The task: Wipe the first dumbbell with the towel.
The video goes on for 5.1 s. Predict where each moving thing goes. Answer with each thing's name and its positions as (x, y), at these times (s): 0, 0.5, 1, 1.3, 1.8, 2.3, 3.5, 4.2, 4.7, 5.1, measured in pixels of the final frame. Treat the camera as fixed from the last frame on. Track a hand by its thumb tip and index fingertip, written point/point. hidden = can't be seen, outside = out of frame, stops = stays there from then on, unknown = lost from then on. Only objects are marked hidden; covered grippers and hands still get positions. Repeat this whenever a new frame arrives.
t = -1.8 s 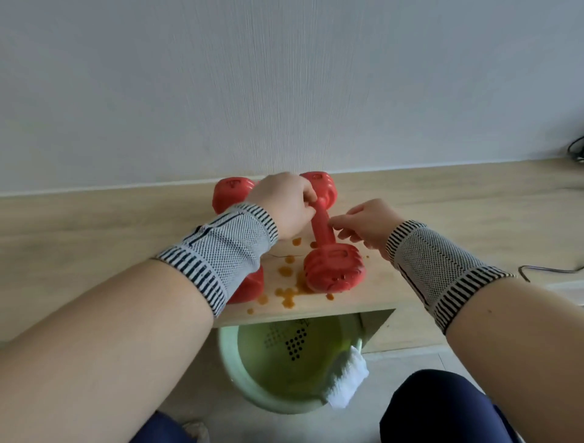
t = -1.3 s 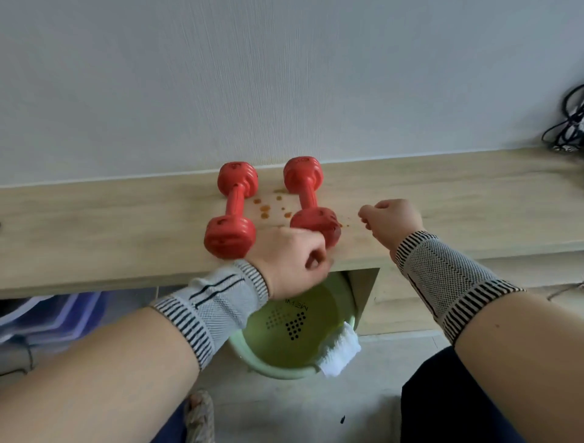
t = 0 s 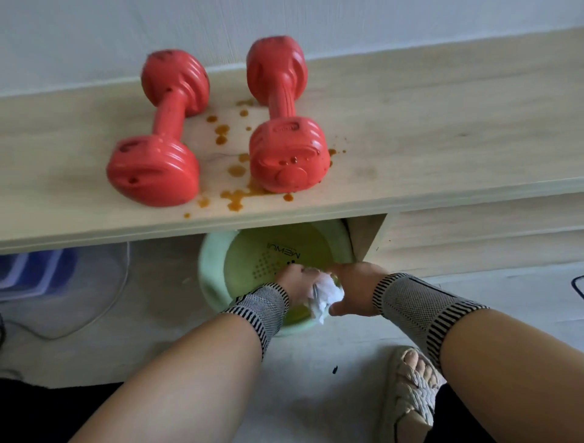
white and green towel: (323, 294) (323, 255) (330, 221) (271, 155) (273, 141) (254, 131) (242, 154) (404, 123) (318, 136) (335, 137)
left hand: (313, 271)/(315, 287) (308, 261)/(313, 239) (300, 154)/(307, 159) (210, 112)/(231, 93) outside/(275, 55) (212, 36)/(217, 57) (216, 77)/(223, 115) (256, 144)/(245, 100) (280, 149)/(274, 107) (279, 152)/(272, 111)
right hand: (328, 309)/(324, 270) (336, 234)/(333, 237) (285, 152)/(291, 180) (335, 101)/(319, 96) outside (272, 96)/(260, 119) (266, 77)/(265, 46) (402, 97)/(390, 103) (342, 137)/(309, 115) (359, 129)/(321, 123)

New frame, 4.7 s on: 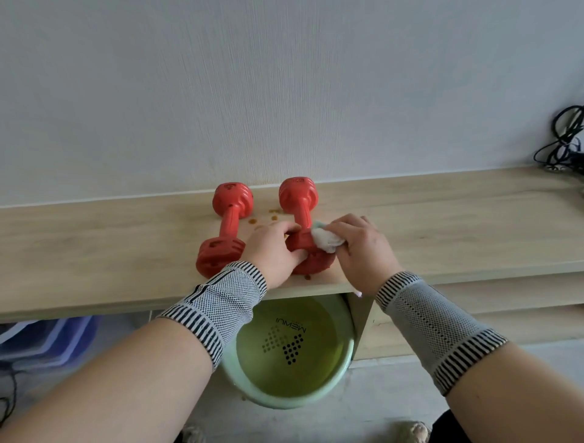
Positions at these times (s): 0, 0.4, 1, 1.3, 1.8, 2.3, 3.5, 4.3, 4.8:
white and green towel: (328, 240) (338, 241) (319, 245) (330, 240) (333, 241) (310, 225) (311, 213) (308, 216) (303, 217)
left hand: (306, 249)/(302, 223) (305, 250)/(300, 225) (309, 249)/(303, 224) (306, 249)/(300, 223) (307, 250)/(301, 223) (289, 235)/(285, 221) (284, 207)/(294, 195) (283, 217)/(292, 202) (277, 215)/(286, 192)
right hand: (343, 242)/(323, 229) (353, 238)/(330, 233) (335, 245)/(311, 233) (342, 242)/(321, 232) (343, 238)/(321, 229) (319, 220)/(302, 217) (315, 207)/(301, 207) (316, 210)/(298, 212) (311, 210)/(292, 215)

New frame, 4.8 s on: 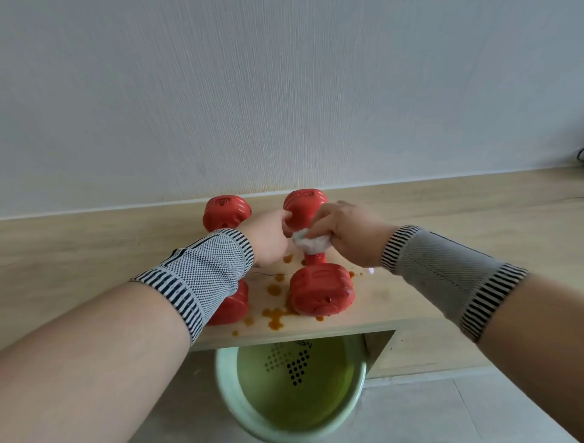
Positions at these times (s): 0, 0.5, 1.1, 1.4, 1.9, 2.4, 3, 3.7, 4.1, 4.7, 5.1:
red dumbbell: (313, 253) (313, 252) (313, 245) (312, 248) (309, 247) (313, 246) (309, 248) (305, 245) (302, 248) stops
white and green towel: (313, 242) (357, 254) (356, 232) (332, 242) (323, 233) (321, 232) (329, 239) (355, 231) (333, 248) (342, 258) (339, 260)
left hand: (281, 238)/(291, 207) (323, 240)/(304, 243) (318, 244)/(315, 241) (301, 243)/(316, 238) (297, 222)/(313, 235) (298, 221)/(315, 233) (299, 222)/(309, 233) (309, 231)/(305, 237) (295, 235)/(304, 238) (293, 238)/(305, 235) (302, 239)/(308, 239)
right hand: (322, 233)/(299, 238) (344, 238)/(331, 241) (345, 218)/(330, 214) (321, 232)/(313, 235) (309, 222)/(310, 226) (309, 220)/(304, 223) (319, 231)/(311, 234) (346, 212)/(336, 212) (323, 239)/(307, 235) (326, 246)/(308, 243) (326, 249)/(305, 243)

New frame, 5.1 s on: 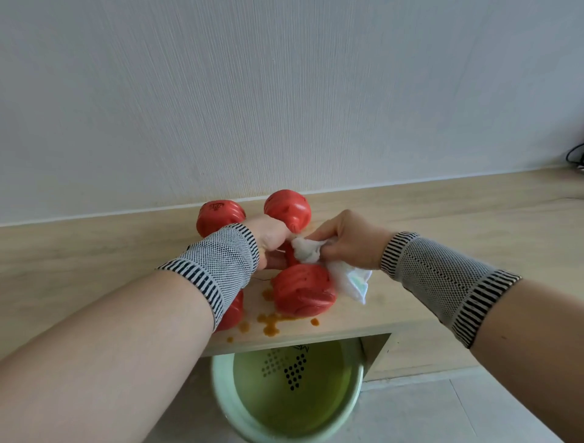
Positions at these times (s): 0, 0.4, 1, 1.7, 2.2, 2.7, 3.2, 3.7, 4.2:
red dumbbell: (294, 252) (307, 248) (294, 251) (298, 252) (300, 252) (300, 251) (316, 250) (310, 251) (309, 251)
white and green towel: (334, 264) (327, 237) (320, 244) (329, 253) (324, 247) (327, 236) (360, 240) (338, 245) (361, 258)
left hand: (296, 243)/(302, 243) (299, 242)/(307, 242) (279, 246)/(293, 242) (284, 246)/(298, 238) (282, 249)/(295, 240) (307, 248)/(308, 242) (320, 254)/(323, 247) (301, 236)/(314, 242) (307, 245)/(315, 245)
right hand: (320, 253)/(300, 247) (312, 230)/(301, 220) (303, 228)/(296, 226) (316, 240)/(303, 243) (311, 233)/(298, 234) (310, 216)/(305, 212) (340, 223)/(334, 224) (316, 233)/(306, 230) (339, 245)/(328, 249)

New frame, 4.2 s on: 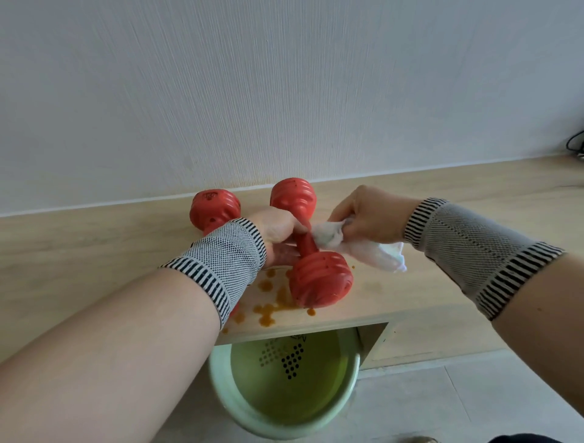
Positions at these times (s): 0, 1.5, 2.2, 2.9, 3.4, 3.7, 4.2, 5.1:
red dumbbell: (306, 240) (270, 166) (232, 163) (219, 186) (213, 188) (208, 190) (197, 191) (200, 183)
white and green towel: (358, 247) (357, 198) (325, 204) (315, 216) (358, 228) (292, 230) (286, 225) (314, 213)
left hand: (304, 234)/(312, 234) (282, 152)/(275, 158) (242, 154)/(238, 154) (226, 171)/(233, 177) (226, 170)/(226, 168) (218, 174)/(216, 172) (207, 173)/(204, 173) (217, 165)/(211, 166)
right hand: (336, 235)/(325, 238) (361, 187)/(332, 175) (327, 191)/(302, 184) (299, 183)/(303, 195) (356, 178)/(352, 191) (286, 224)/(276, 215) (290, 216)/(267, 207) (322, 197)/(304, 180)

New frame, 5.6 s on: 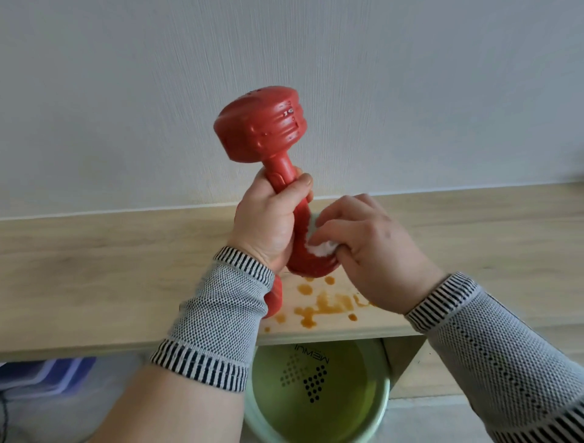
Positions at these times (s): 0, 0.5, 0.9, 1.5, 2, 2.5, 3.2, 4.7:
red dumbbell: (287, 187) (280, 190) (282, 190) (293, 193) (297, 195) (291, 200) (287, 204) (279, 203)
white and green towel: (321, 241) (321, 239) (330, 231) (328, 242) (360, 239) (357, 238) (342, 240) (331, 240)
left hand: (310, 180)/(303, 177) (299, 183)/(295, 181) (300, 180)/(296, 180) (313, 184)/(309, 185) (314, 177)/(307, 181) (297, 172)/(299, 170) (303, 169)/(295, 187) (286, 160)/(287, 171)
right hand: (338, 235)/(310, 243) (342, 235)/(312, 240) (352, 231)/(320, 230) (345, 237)/(316, 244) (368, 230)/(333, 230) (362, 225)/(335, 227) (352, 233)/(325, 236) (344, 233)/(316, 237)

